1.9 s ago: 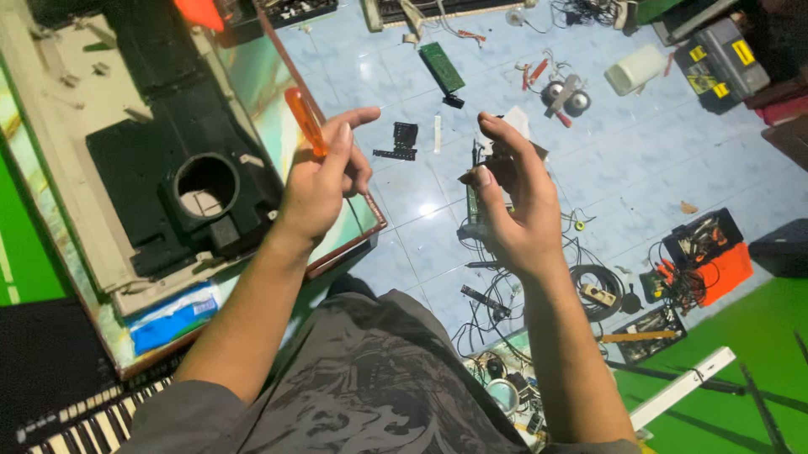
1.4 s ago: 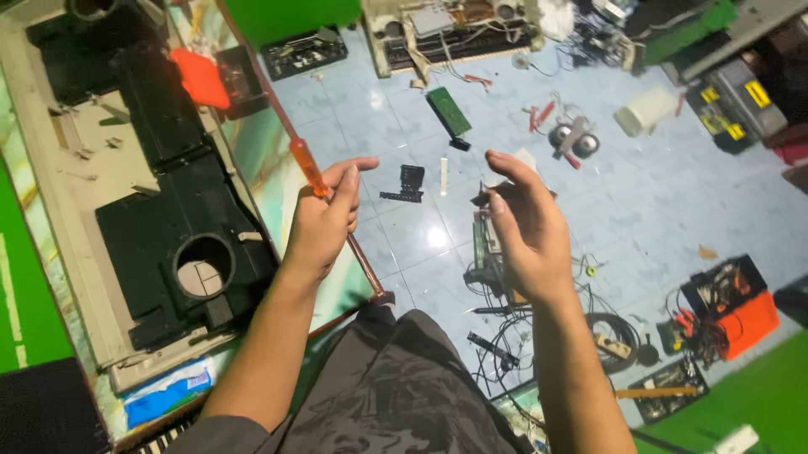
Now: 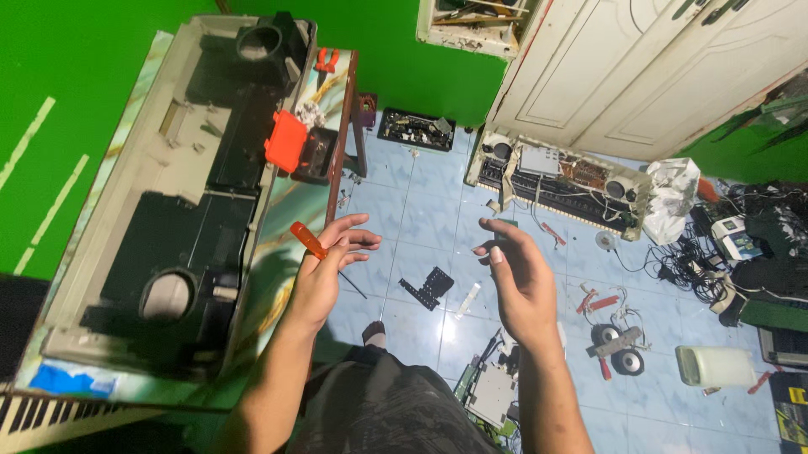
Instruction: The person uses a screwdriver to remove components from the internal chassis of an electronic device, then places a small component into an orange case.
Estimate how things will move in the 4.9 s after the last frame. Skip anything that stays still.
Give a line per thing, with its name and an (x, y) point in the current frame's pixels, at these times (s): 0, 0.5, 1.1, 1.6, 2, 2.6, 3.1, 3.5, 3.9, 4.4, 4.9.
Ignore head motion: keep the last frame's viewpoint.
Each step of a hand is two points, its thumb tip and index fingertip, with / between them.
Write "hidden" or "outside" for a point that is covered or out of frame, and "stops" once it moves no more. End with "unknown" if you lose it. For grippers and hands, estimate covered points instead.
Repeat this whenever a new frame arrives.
orange-handled screwdriver: (322, 255) (284, 175) (268, 137) (242, 157) (241, 145) (249, 145) (292, 182) (300, 179) (298, 177) stops
left hand: (343, 236)/(364, 219) (308, 161)/(327, 150) (289, 124)/(300, 104) (246, 135)/(249, 119) (248, 127)/(257, 132) (251, 130)/(257, 135) (290, 165)/(301, 172) (299, 170)/(300, 169) (298, 165)/(300, 167) stops
right hand: (492, 253)/(490, 226) (438, 164)/(435, 146) (408, 92)/(399, 78) (338, 61)/(325, 51) (305, 74)/(314, 81) (302, 101)/(299, 102) (325, 159)/(324, 161) (328, 165)/(324, 170) (329, 168)/(321, 172) (326, 165)/(316, 169) (318, 148)/(313, 148)

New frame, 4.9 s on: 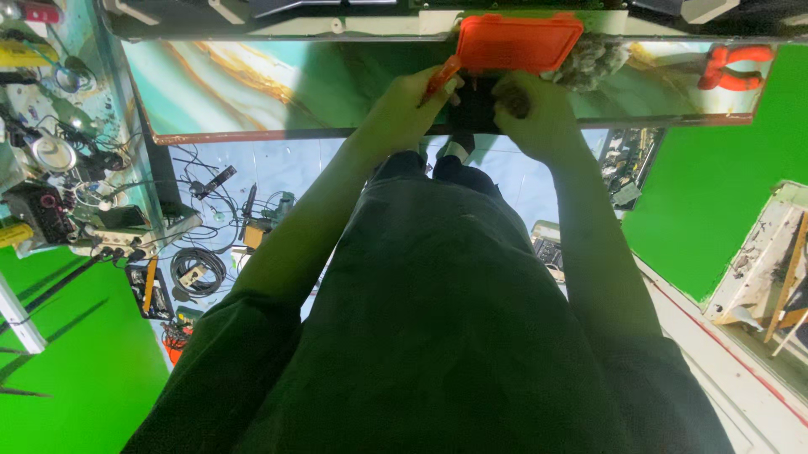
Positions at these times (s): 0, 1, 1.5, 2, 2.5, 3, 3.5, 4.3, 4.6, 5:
orange-handled screwdriver: (434, 83) (475, 135) (475, 124) (508, 112) (427, 213) (273, 333) (217, 364) (61, 327) outside outside
left hand: (450, 85)/(455, 81) (488, 108)/(493, 89) (467, 88)/(468, 77) (462, 86)/(473, 90) (366, 197)/(380, 195) (244, 341)/(237, 330) (230, 379)/(223, 372) (132, 348)/(132, 338) (57, 350)/(57, 335) outside
right hand: (496, 109)/(500, 97) (510, 88)/(493, 101) (488, 129)/(488, 94) (507, 130)/(506, 103) (407, 232)/(401, 222) (271, 342)/(265, 330) (218, 372)/(210, 360) (64, 333)/(57, 325) outside outside

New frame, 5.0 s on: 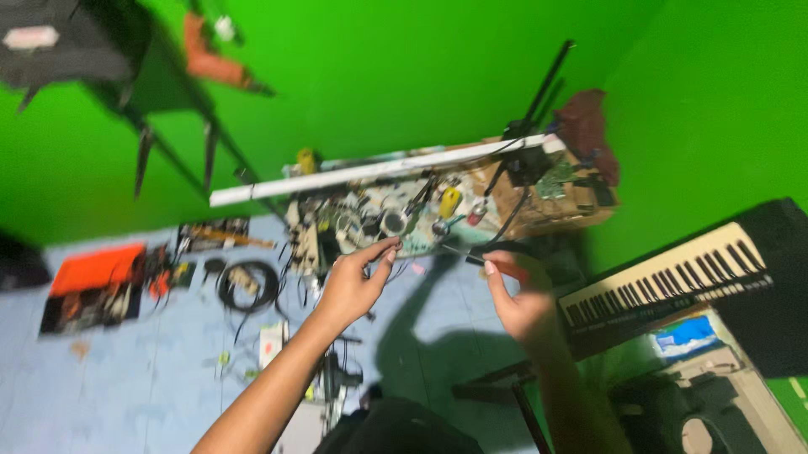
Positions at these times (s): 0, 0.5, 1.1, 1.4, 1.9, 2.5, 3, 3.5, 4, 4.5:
orange-handled screwdriver: (490, 264) (579, 204) (670, 169) (711, 151) (782, 176) outside outside outside outside outside
left hand: (391, 259)/(394, 242) (473, 150)/(481, 137) (582, 109)/(588, 100) (623, 95)/(631, 86) (725, 114)/(727, 117) outside outside outside outside outside
right hand: (488, 270)/(493, 260) (564, 206)/(570, 197) (663, 166)/(663, 171) (693, 152)/(697, 151) (773, 174)/(779, 173) outside outside outside outside outside

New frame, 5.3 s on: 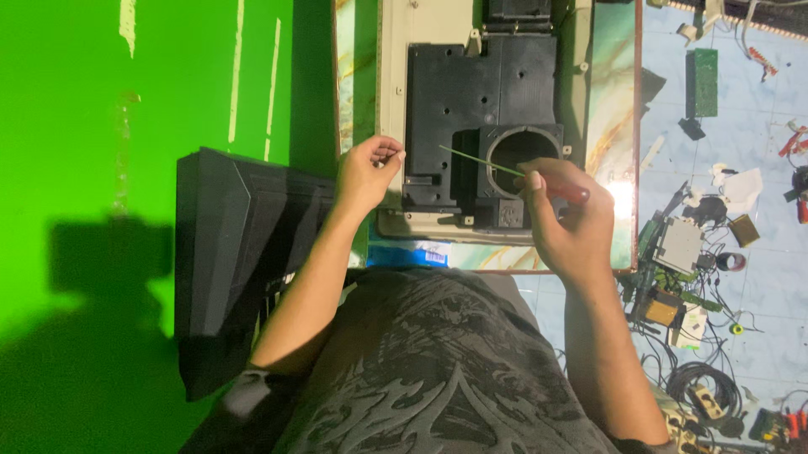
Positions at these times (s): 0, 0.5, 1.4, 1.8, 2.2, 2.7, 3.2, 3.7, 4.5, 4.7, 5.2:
orange-handled screwdriver: (525, 175) (506, 174) (487, 199) (488, 215) (477, 216) (453, 213) (431, 213) (441, 213) (465, 218) (470, 212) (469, 184)
small dark screw: hidden hidden hidden (405, 197) (401, 204) (397, 201) (396, 201) (395, 200) (393, 198) (394, 190) (404, 174)
left hand: (400, 156)/(399, 149) (404, 152)/(405, 146) (405, 187)/(405, 184) (399, 198)/(399, 196) (396, 199)/(396, 196) (391, 195)/(391, 191) (390, 195)/(390, 192) (391, 198)/(390, 193) (390, 197)/(391, 193) (391, 192)/(390, 188) (399, 178)/(395, 174)
right hand: (534, 174)/(529, 166) (511, 178)/(507, 165) (490, 203)/(490, 194) (487, 220)/(486, 210) (478, 223)/(476, 208) (455, 221)/(453, 207) (433, 224)/(430, 209) (440, 219)/(439, 206) (464, 227)/(466, 216) (471, 210)/(472, 209) (470, 180)/(471, 181)

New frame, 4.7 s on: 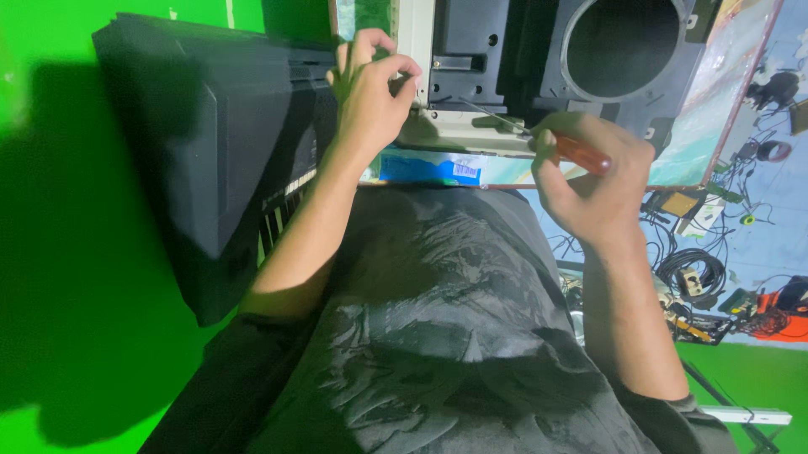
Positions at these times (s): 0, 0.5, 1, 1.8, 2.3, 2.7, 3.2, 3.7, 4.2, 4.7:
orange-handled screwdriver: (543, 139) (553, 97) (542, 126) (559, 149) (532, 157) (494, 142) (438, 90) (433, 62) (399, 41) (433, 46)
small dark screw: (419, 83) (435, 58) (430, 68) (442, 113) (445, 126) (469, 147) (458, 135) (450, 127) (440, 121) (430, 114)
left hand: (416, 85)/(415, 81) (428, 64)/(422, 58) (424, 75)/(419, 69) (431, 109)/(431, 105) (419, 121)/(432, 123) (463, 161)/(469, 142) (453, 139)/(455, 132) (444, 130)/(440, 127) (393, 101)/(394, 85) (397, 94)/(398, 83)
right hand: (545, 137)/(547, 135) (556, 91)/(555, 93) (538, 119)/(542, 123) (554, 150)/(560, 148) (527, 163)/(531, 150) (488, 154)/(492, 132) (462, 137)/(467, 128) (455, 129)/(456, 124) (449, 122)/(450, 111) (438, 118)/(437, 109)

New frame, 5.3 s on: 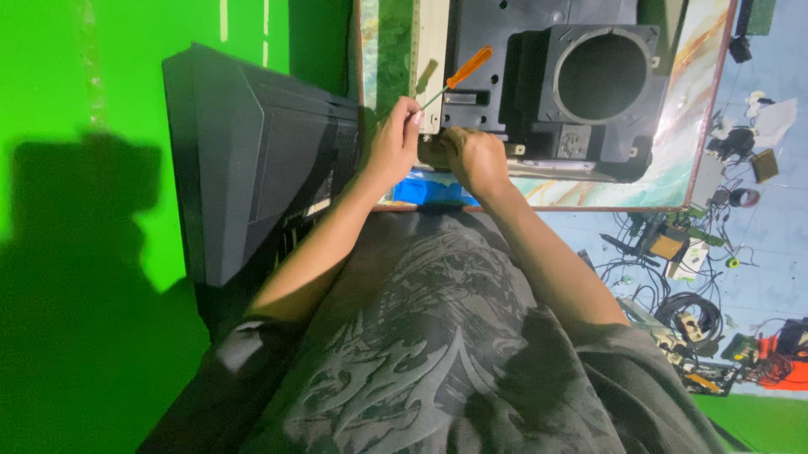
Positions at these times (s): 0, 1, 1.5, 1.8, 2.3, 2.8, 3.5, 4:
orange-handled screwdriver: (449, 84) (450, 89) (452, 86) (452, 92) (449, 90) (447, 94) (442, 93) (441, 99)
left hand: (417, 115)/(417, 111) (417, 118)/(415, 115) (418, 115)/(417, 113) (419, 116)/(416, 116) (417, 116)/(415, 116) (416, 119)/(414, 120) (411, 122)/(408, 120) (410, 125)/(406, 124)
right hand: (448, 143)/(445, 139) (446, 138)/(461, 134) (444, 138)/(464, 134) (445, 139)/(465, 133) (456, 144)/(460, 139) (437, 158)/(440, 150) (453, 164)/(451, 151) (461, 154)/(461, 157)

